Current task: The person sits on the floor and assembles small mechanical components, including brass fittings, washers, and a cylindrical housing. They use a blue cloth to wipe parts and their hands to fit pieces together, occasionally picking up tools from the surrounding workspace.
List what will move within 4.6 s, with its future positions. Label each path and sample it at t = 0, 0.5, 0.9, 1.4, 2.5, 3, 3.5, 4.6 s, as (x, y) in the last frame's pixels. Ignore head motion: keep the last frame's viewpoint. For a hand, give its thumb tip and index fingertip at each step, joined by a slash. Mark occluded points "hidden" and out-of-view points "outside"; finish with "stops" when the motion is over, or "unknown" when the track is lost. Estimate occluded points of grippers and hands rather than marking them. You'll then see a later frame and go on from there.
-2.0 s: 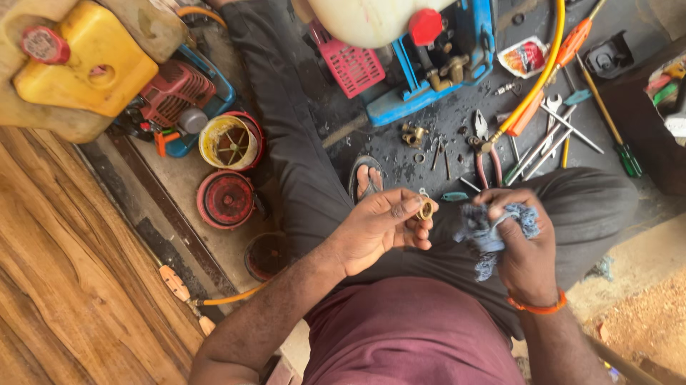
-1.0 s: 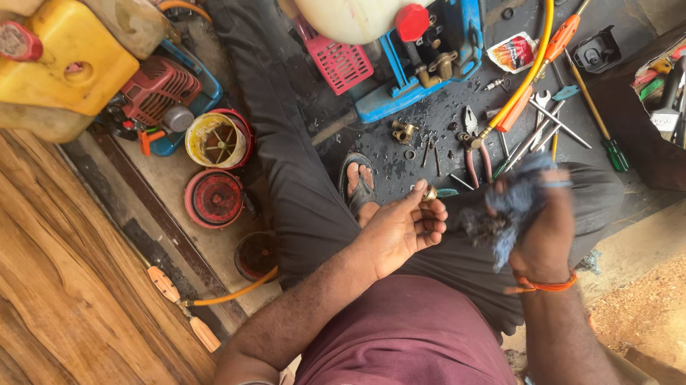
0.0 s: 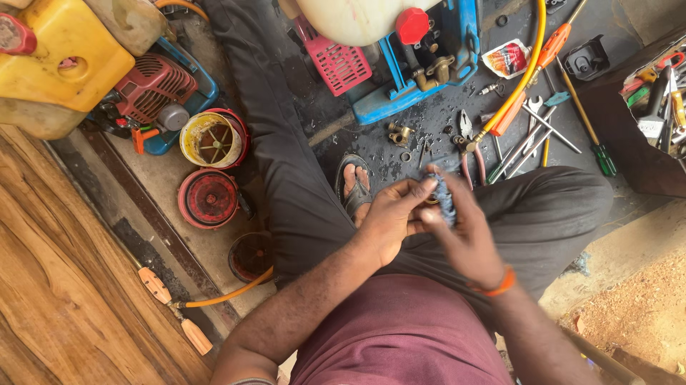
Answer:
blue cloth: (443, 197) (481, 193) (436, 189) (474, 177) (460, 205) (481, 197) (475, 184) (522, 145)
brass ring fitting: (431, 200) (412, 188) (422, 193) (434, 198) hidden (447, 215) (456, 211) (406, 163)
left hand: (424, 183)/(426, 196) (412, 191)/(409, 181) (423, 211)/(418, 198) (434, 206)/(424, 196) (447, 223)/(442, 212) (441, 212)/(448, 216) (441, 207)/(450, 219) (403, 157)/(403, 156)
right hand: (439, 211)/(446, 179) (539, 165)/(484, 158) (420, 212)/(429, 184) (467, 200)/(463, 173) (464, 219)/(453, 198) (478, 225)/(470, 190) (471, 193)/(467, 175) (511, 158)/(520, 147)

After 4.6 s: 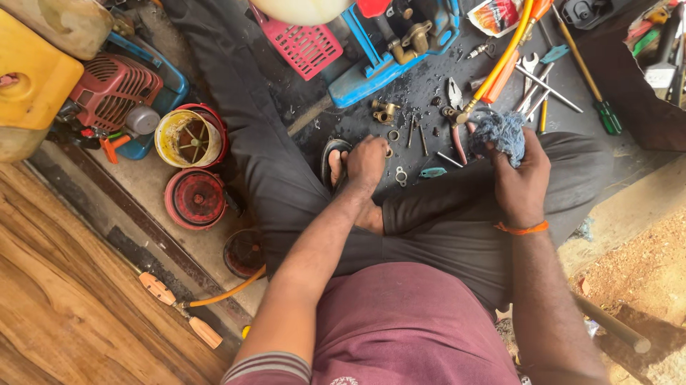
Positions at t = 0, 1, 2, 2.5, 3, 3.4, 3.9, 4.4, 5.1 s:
blue cloth: (499, 135) (403, 176) (497, 127) stops
small cylindrical metal valve: hidden hidden (421, 114) (411, 187) (403, 198) (402, 205) (412, 203) (446, 196) (445, 195)
left hand: (385, 146)/(385, 145) (398, 167)/(402, 165) (293, 169)/(232, 154) (412, 200)/(405, 177) (398, 202)/(398, 189) (403, 210)/(397, 198) (416, 209)/(405, 203) (437, 199)/(433, 195) (436, 192)/(432, 191)
right hand: (491, 145)/(501, 132) (405, 190)/(409, 180) (416, 125)/(423, 108) (415, 201)/(420, 175) (401, 212)/(405, 190) (407, 218)/(406, 195) (419, 216)/(418, 198) (443, 206)/(446, 184) (451, 204)/(445, 184)

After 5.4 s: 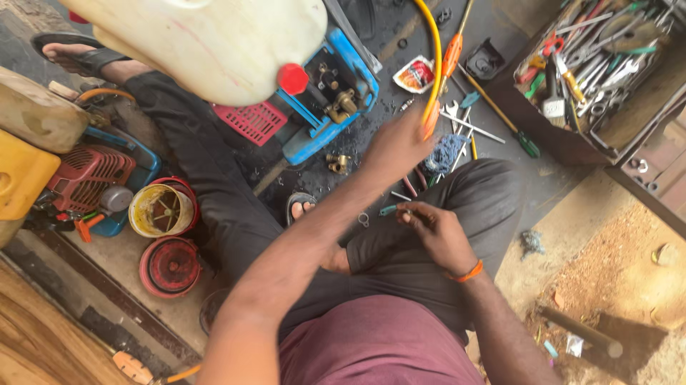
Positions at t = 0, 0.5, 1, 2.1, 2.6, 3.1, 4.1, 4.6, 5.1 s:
small cylindrical metal valve: (404, 213) (372, 229) (332, 249) hidden hidden (344, 228) (355, 244) (361, 253) (365, 253)
left hand: (437, 140)/(422, 113) (374, 178)/(402, 179) (317, 201)/(366, 194) (358, 219)/(373, 208) (361, 222)/(373, 211) (362, 224)/(369, 214) (365, 233)/(377, 233) (370, 236)/(381, 238) (370, 232)/(384, 234)
right hand: (407, 217)/(401, 208) (400, 227)/(395, 205) (362, 237)/(352, 215) (367, 234)/(365, 216) (375, 234)/(377, 217) (375, 232)/(371, 217) (398, 249)/(393, 238) (405, 245)/(404, 237) (404, 243)/(401, 234)

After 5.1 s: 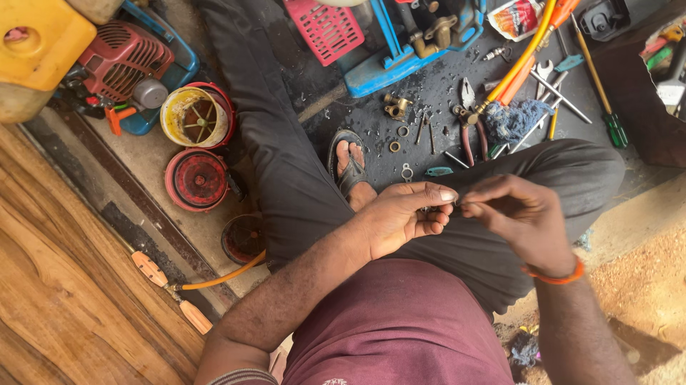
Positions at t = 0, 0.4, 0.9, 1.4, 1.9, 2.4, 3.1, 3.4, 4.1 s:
small cylindrical metal valve: (427, 211) hidden hidden hidden hidden (403, 191) (406, 197) (410, 200) hidden
thin black O-ring: (458, 203) (452, 192) (452, 188) (452, 184) hidden hidden hidden hidden hidden
left hand: (440, 189)/(452, 195) (437, 182)/(457, 184) (434, 187)/(445, 186) (430, 185)/(444, 179) (426, 185)/(435, 183) (432, 184)/(435, 184) (433, 189)/(433, 194) (436, 189)/(432, 191) (435, 183)/(436, 188)
right hand: (476, 209)/(476, 199) (472, 194)/(470, 187) (462, 194)/(459, 186) (463, 193)/(464, 183) (452, 197)/(455, 184) (441, 200)/(446, 183) (442, 198)/(446, 184) (443, 198)/(448, 185) (468, 191)/(463, 170)

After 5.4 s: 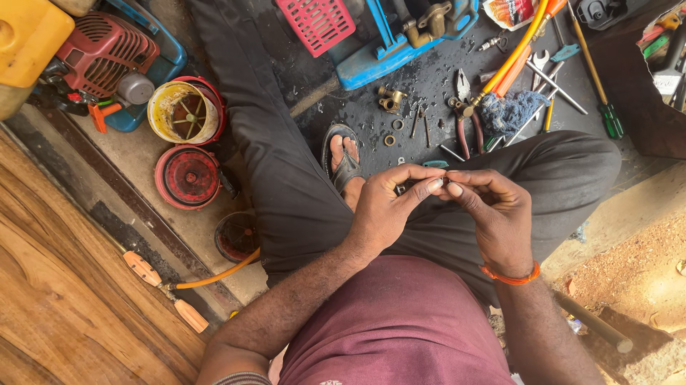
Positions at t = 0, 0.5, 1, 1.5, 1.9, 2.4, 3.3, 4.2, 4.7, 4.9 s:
left hand: (434, 184)/(442, 172) (433, 181)/(442, 172) (433, 178)/(440, 171) (441, 192)/(445, 166) (441, 190)/(442, 169) (439, 189)/(439, 174) (404, 162)/(419, 160) (434, 188)/(434, 175) stops

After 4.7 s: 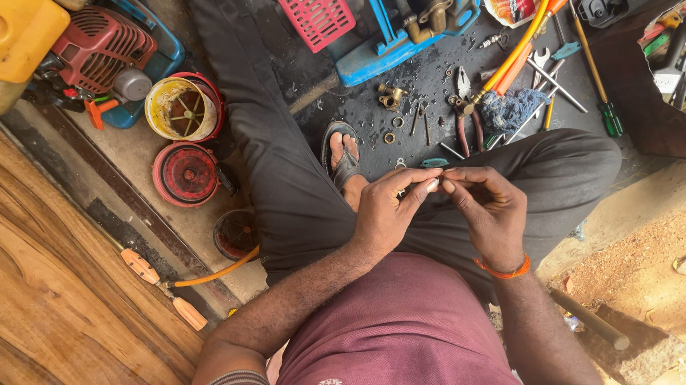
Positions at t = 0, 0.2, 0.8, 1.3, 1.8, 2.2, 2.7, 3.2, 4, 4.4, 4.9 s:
small cylindrical metal valve: (402, 193) (402, 193) (392, 190) (386, 187) hidden hidden hidden hidden hidden hidden hidden
small cylindrical metal valve: hidden hidden hidden (396, 176) (424, 182) (429, 179) hidden hidden hidden (418, 166) (405, 169)
left hand: (430, 186)/(436, 172) (432, 183)/(433, 169) (439, 192)/(433, 184) (396, 166)/(417, 157) (419, 175)/(438, 157) (422, 175)/(443, 155) (426, 173)/(440, 152) (422, 176)/(434, 152) (429, 177)/(444, 170) (413, 165)/(431, 160) (397, 166)/(417, 161)
right hand: (450, 188)/(451, 175) (447, 188)/(451, 176) (455, 186)/(448, 181) (453, 187)/(450, 175) (441, 190)/(436, 177) (436, 188)/(441, 171) (437, 186)/(435, 172) (435, 187)/(436, 175) (443, 182)/(443, 167) (468, 84)/(469, 79) (446, 81)/(450, 82)

